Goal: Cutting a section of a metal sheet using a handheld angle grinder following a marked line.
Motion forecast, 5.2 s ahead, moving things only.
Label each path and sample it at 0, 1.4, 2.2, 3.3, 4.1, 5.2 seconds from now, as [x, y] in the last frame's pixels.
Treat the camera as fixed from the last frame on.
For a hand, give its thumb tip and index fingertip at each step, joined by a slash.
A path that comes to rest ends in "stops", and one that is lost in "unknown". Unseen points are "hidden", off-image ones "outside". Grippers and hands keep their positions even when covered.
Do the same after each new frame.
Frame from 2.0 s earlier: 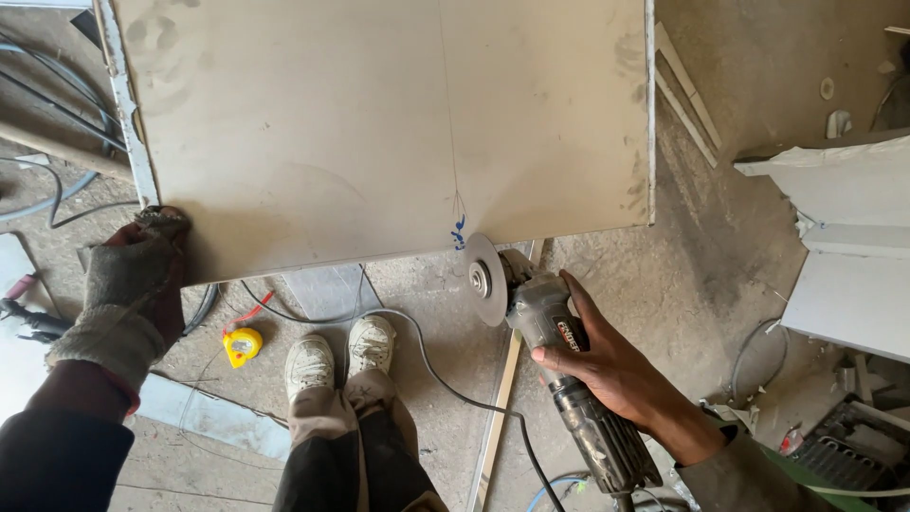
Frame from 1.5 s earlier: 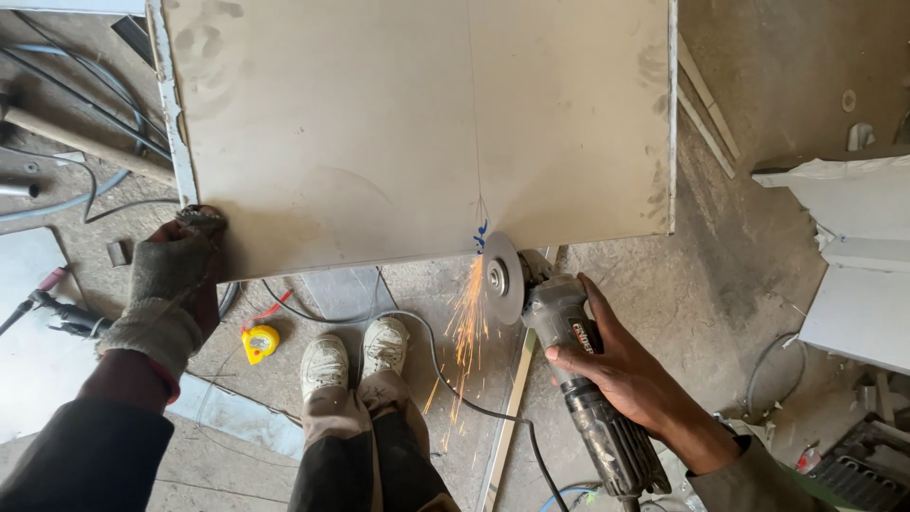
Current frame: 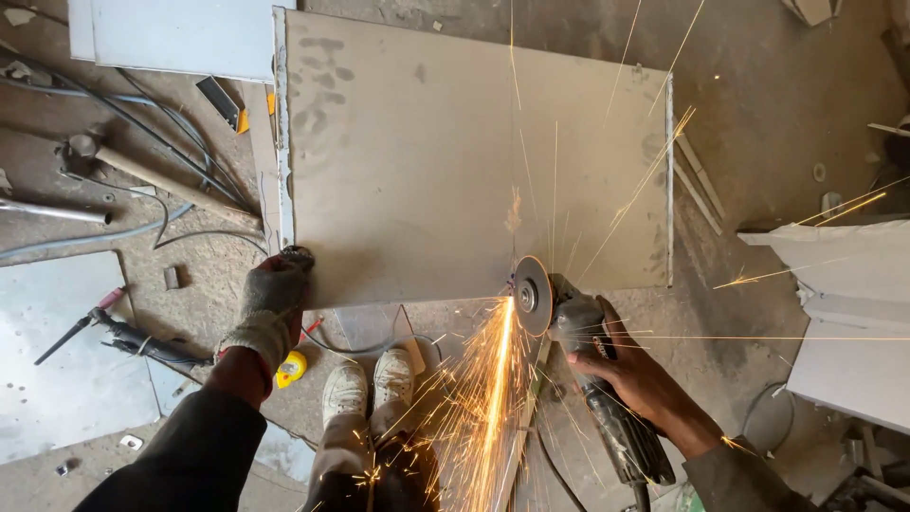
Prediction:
angle grinder: [593, 364] [589, 354] [591, 331] [582, 324] [583, 329] [576, 311]
left hand: [303, 264]/[307, 252] [318, 259]/[316, 255] stops
right hand: [571, 351]/[596, 287] [559, 354]/[596, 291] [557, 326]/[594, 265] [541, 326]/[591, 258] [548, 322]/[590, 262] [554, 306]/[563, 258]

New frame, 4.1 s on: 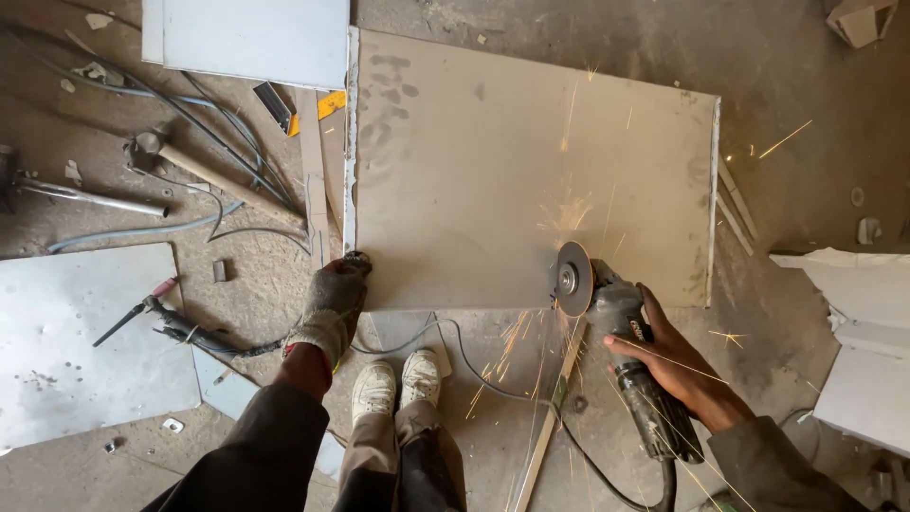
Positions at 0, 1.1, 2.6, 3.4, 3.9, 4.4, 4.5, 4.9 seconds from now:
angle grinder: [630, 347] [626, 330] [634, 280] [636, 313] [637, 293] [638, 273] [637, 284] [641, 262]
left hand: [369, 266]/[365, 264] [365, 267]/[365, 262] [357, 276]/[364, 265] [360, 277]/[361, 274] [351, 281]/[356, 285] stops
right hand: [597, 339]/[637, 281] [605, 324]/[612, 277] [612, 272]/[626, 223] [608, 306]/[642, 254] [610, 282]/[644, 230] [611, 269]/[648, 218] [608, 274]/[642, 224] [606, 252]/[641, 202]

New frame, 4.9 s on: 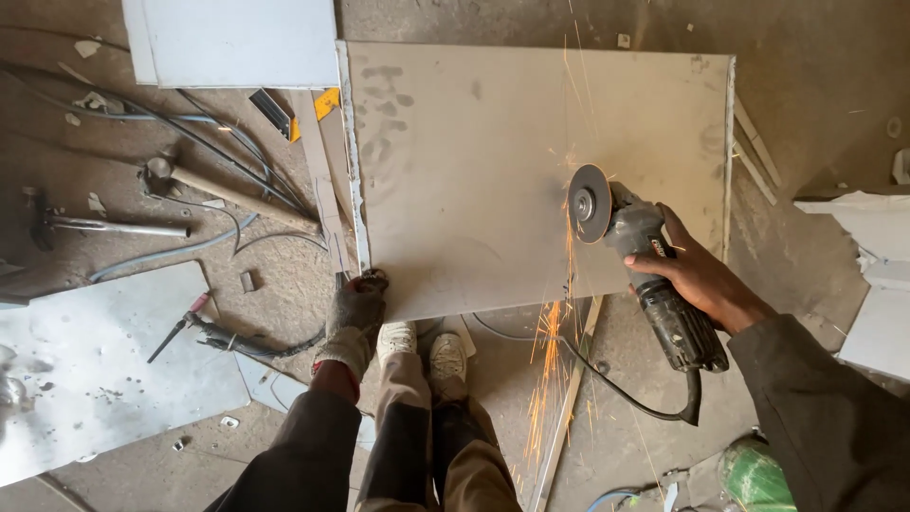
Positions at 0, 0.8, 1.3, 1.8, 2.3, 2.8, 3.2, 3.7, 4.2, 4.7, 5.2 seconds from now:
angle grinder: [648, 266] [648, 238] [634, 283] [636, 273] [644, 245] [638, 249] [643, 238] [646, 213] [646, 203] [633, 235] [633, 227]
right hand: [613, 262]/[648, 201] [613, 232]/[635, 176] [619, 280]/[629, 231] [607, 273]/[646, 211] [613, 243]/[652, 184] [604, 245]/[645, 187] [609, 232]/[651, 173] [597, 214]/[645, 150] [598, 207]/[650, 138] [604, 239]/[649, 178] [605, 225]/[648, 164]

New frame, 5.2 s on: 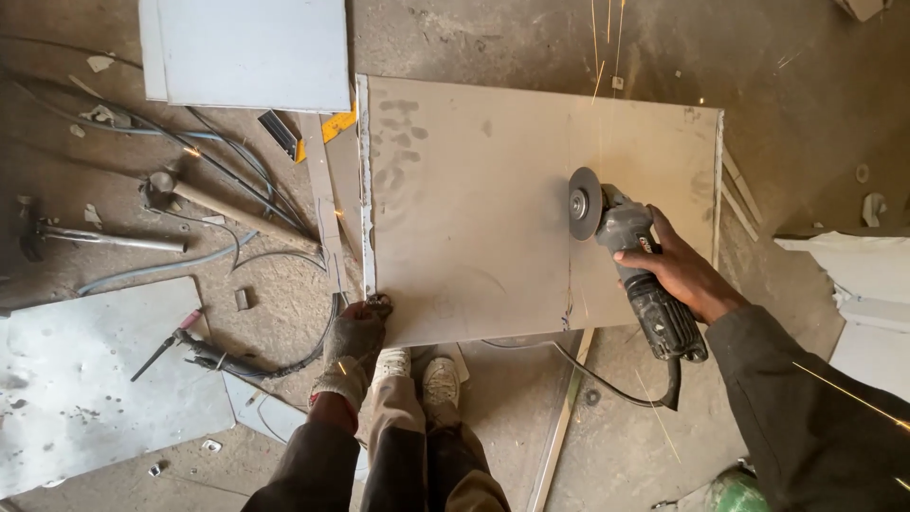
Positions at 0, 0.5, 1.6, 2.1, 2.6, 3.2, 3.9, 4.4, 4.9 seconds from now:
angle grinder: [636, 262] [644, 246] [639, 205] [631, 252] [635, 237] [633, 230] [641, 202] [640, 186] [643, 171]
right hand: [610, 259]/[649, 203] [610, 243]/[649, 186] [592, 202]/[642, 143] [580, 250]/[632, 188] [614, 227]/[620, 182] [615, 220]/[625, 177] [622, 198]/[628, 153] [602, 185]/[647, 128] [610, 166]/[642, 114]

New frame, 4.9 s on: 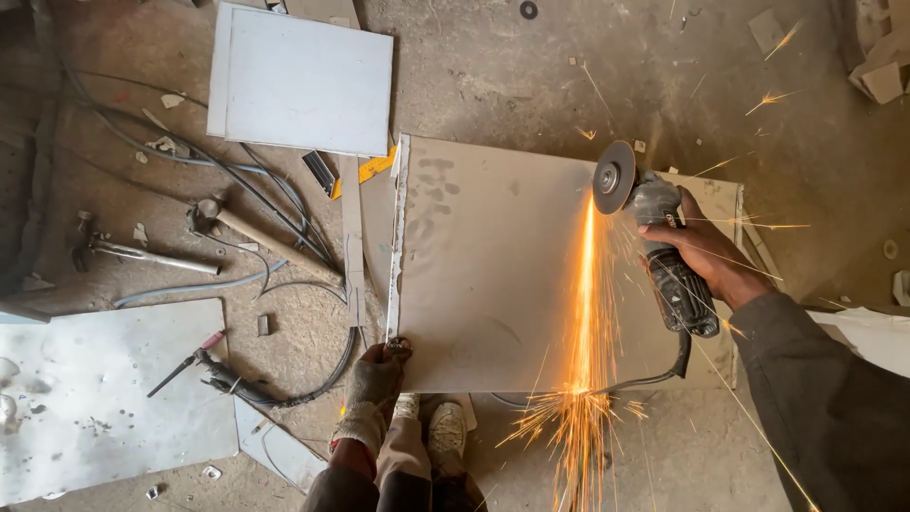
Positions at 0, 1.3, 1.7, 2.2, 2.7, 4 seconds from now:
angle grinder: [664, 238] [653, 281] [647, 278] [646, 264] [655, 232] [656, 220]
right hand: [632, 231]/[664, 185] [632, 273]/[647, 231] [623, 270]/[665, 224] [620, 255]/[647, 216] [633, 225]/[651, 189] [636, 210]/[650, 171]

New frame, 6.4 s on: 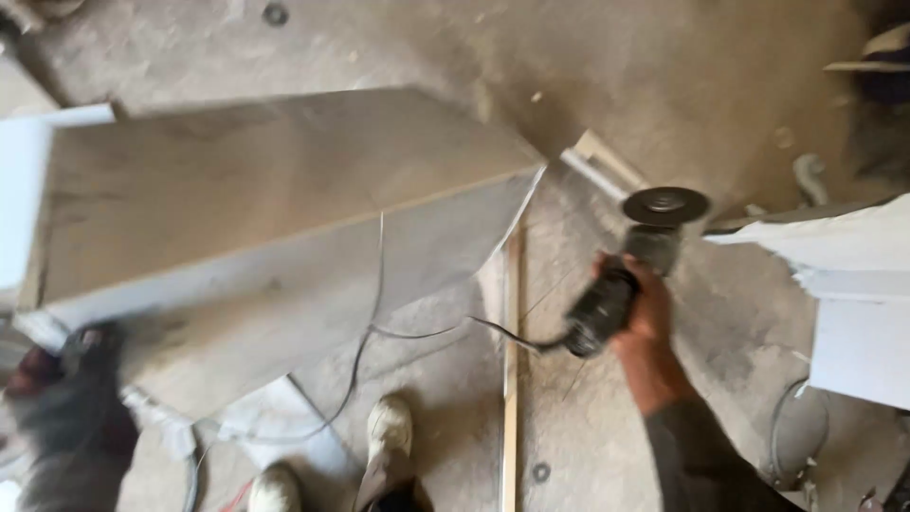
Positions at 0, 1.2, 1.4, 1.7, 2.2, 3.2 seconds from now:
angle grinder: [628, 277] [428, 464] [425, 470] [424, 465] [420, 465] [409, 449]
large sheet metal box: [284, 249] [251, 265] [261, 272] [261, 277] [257, 280] [254, 271]
left hand: [104, 341]/[96, 343] [138, 455]/[114, 441] [141, 449]/[116, 425] [142, 449]/[118, 424] [142, 454]/[114, 444] [136, 448]/[120, 445]
right hand: [621, 262]/[616, 262] [397, 494]/[430, 368] [393, 497]/[425, 376] [395, 490]/[420, 374] [388, 484]/[410, 372] [371, 474]/[408, 362]

